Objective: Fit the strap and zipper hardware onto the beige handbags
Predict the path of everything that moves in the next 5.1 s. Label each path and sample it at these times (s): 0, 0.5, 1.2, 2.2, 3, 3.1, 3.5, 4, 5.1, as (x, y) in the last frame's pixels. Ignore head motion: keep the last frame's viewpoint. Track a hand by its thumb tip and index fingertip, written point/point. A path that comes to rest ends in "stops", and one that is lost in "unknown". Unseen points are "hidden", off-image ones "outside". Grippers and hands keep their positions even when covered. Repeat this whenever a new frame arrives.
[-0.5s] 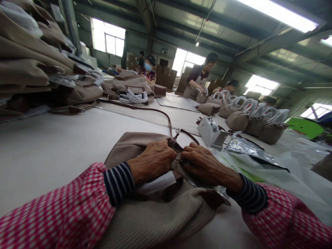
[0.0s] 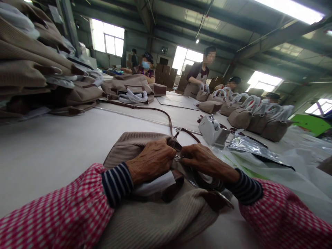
left hand: (171, 159)/(168, 164) (172, 153)/(175, 155) (178, 154)/(181, 141) (178, 148)/(177, 155) (178, 149)/(175, 154) (178, 149)/(176, 153) (177, 148)/(175, 153) stops
right hand: (183, 160)/(182, 162) (179, 148)/(177, 147) (177, 146)/(178, 150) (181, 145)/(181, 151) (178, 147)/(177, 150) stops

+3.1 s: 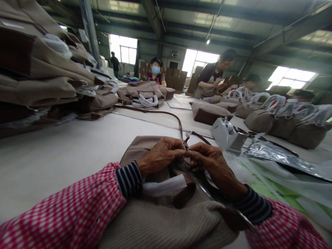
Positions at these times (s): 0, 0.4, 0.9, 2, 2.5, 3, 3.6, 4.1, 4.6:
beige handbag with white-wrapped handles: (169, 195) (169, 195) (169, 195) (168, 196) (171, 183) (169, 180) (182, 206) (180, 203) (192, 210)
left hand: (188, 154)/(186, 158) (188, 153)/(186, 158) (189, 152)/(186, 156) (189, 151)/(187, 156) (190, 153)/(185, 159) (191, 154)/(185, 160) (225, 205)/(227, 210) (189, 192)/(212, 195) (187, 175)/(200, 184)
right hand: (188, 152)/(188, 155) (188, 151)/(187, 155) (188, 151)/(187, 154) (188, 150)/(187, 155) (187, 150)/(186, 154) (187, 154)/(186, 157) (231, 205)/(226, 202) (226, 197)/(223, 196) (226, 180)/(224, 180)

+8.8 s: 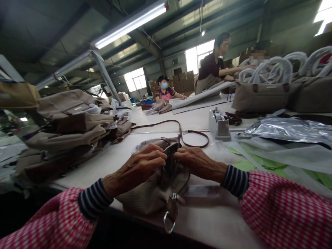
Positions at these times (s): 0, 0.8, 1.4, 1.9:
beige handbag with white-wrapped handles: (156, 180) (157, 179) (162, 179) (157, 181)
left hand: (159, 162)/(166, 169) (170, 140)/(169, 128) (177, 156)/(178, 147) (197, 244)/outside
right hand: (182, 162)/(178, 164) (189, 154)/(187, 157) (210, 147)/(204, 146) (197, 224)/(198, 226)

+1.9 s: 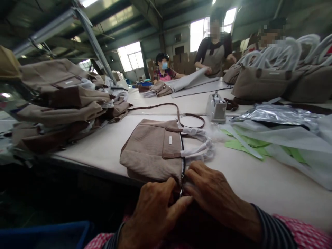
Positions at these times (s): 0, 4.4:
beige handbag with white-wrapped handles: (156, 152) (139, 93)
left hand: (187, 195)/(176, 200) (112, 109)/(109, 104)
right hand: (188, 184)/(188, 186) (142, 100)/(144, 102)

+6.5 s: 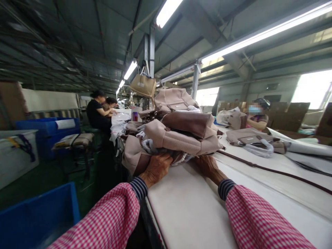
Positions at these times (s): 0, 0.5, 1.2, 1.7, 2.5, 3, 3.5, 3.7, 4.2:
beige handbag with white-wrapped handles: hidden (211, 173) outside hidden hidden hidden hidden hidden hidden
pile of beige handbags: (174, 133) (180, 138) (188, 152) (176, 146) (187, 146) stops
left hand: (168, 162)/(169, 165) (176, 183)/(178, 190) (181, 210)/(189, 217) (191, 197)/(198, 200) outside unknown
right hand: (199, 160)/(198, 161) (223, 184)/(216, 178) outside unknown

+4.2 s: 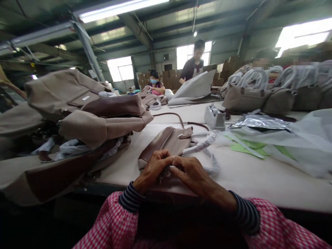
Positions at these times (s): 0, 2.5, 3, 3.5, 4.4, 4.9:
beige handbag with white-wrapped handles: (167, 151) hidden (166, 164) (172, 166) (175, 169) (172, 159)
left hand: (176, 159)/(171, 164) (225, 145)/(229, 141) (164, 145)/(179, 143) (196, 147)/(192, 146) (184, 154)/(184, 157) (186, 153)/(187, 156)

